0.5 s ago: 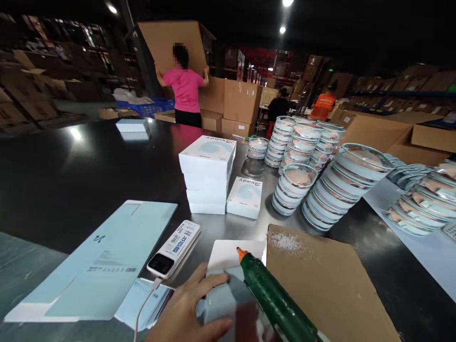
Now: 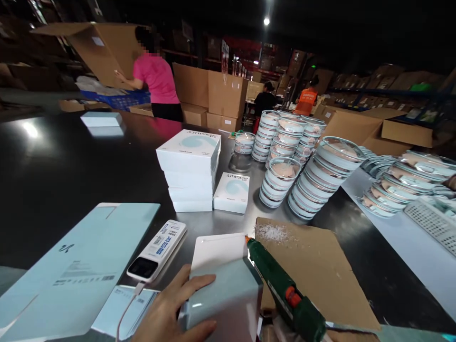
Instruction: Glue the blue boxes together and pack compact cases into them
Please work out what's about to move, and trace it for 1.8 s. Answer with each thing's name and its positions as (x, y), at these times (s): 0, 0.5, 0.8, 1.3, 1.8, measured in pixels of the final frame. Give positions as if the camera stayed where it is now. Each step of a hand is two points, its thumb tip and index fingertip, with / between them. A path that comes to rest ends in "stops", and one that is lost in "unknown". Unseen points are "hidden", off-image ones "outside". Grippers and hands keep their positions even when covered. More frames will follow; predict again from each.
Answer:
light blue carton: (224, 299) (225, 311) (224, 311) (217, 316) (245, 288)
left hand: (203, 318)/(207, 276) (192, 332)/(208, 292) (201, 324)/(204, 292) (199, 301)/(203, 291) (210, 310)/(218, 248)

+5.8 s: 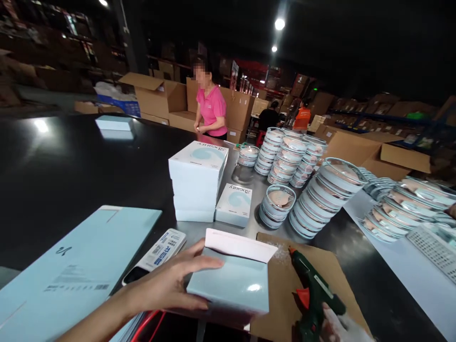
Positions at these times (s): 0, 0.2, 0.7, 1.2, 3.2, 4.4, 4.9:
light blue carton: (231, 280) (231, 278) (232, 278) (272, 191) (204, 144) stops
light blue carton: (75, 274) (75, 274) (75, 274) (75, 274) (242, 258) (219, 328) (219, 323)
green hot glue gun: hidden (319, 287) (319, 287) (319, 287) (319, 287) (345, 301) (326, 311)
left hand: (202, 304)/(221, 265) (211, 301)/(223, 265) (209, 285)/(216, 277) (161, 232)/(165, 211) (217, 278)/(224, 230) (195, 340)/(213, 294) (212, 336)/(221, 297)

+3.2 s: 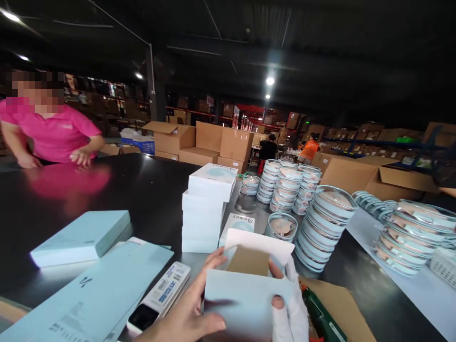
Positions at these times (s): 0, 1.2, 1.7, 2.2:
light blue carton: (246, 296) outside outside outside
green hot glue gun: (322, 318) (345, 334) outside outside
left hand: (221, 307)/(227, 261) outside/(216, 339) outside outside/(207, 336)
right hand: (275, 293)/(269, 265) outside/(306, 317) unknown

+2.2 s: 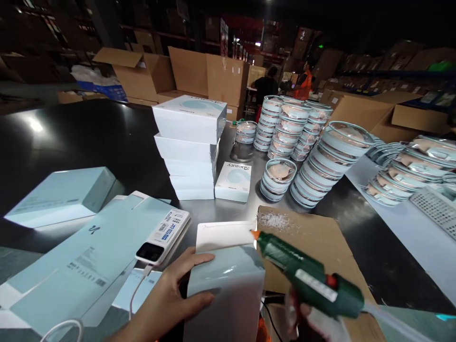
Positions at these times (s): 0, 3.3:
light blue carton: (225, 290) (227, 259)
large round clear-lidded compact case: (349, 138) (298, 230)
left hand: (204, 291)/(212, 258) (209, 299)/(223, 224)
right hand: (305, 283)/(292, 288) (311, 208)/(308, 204)

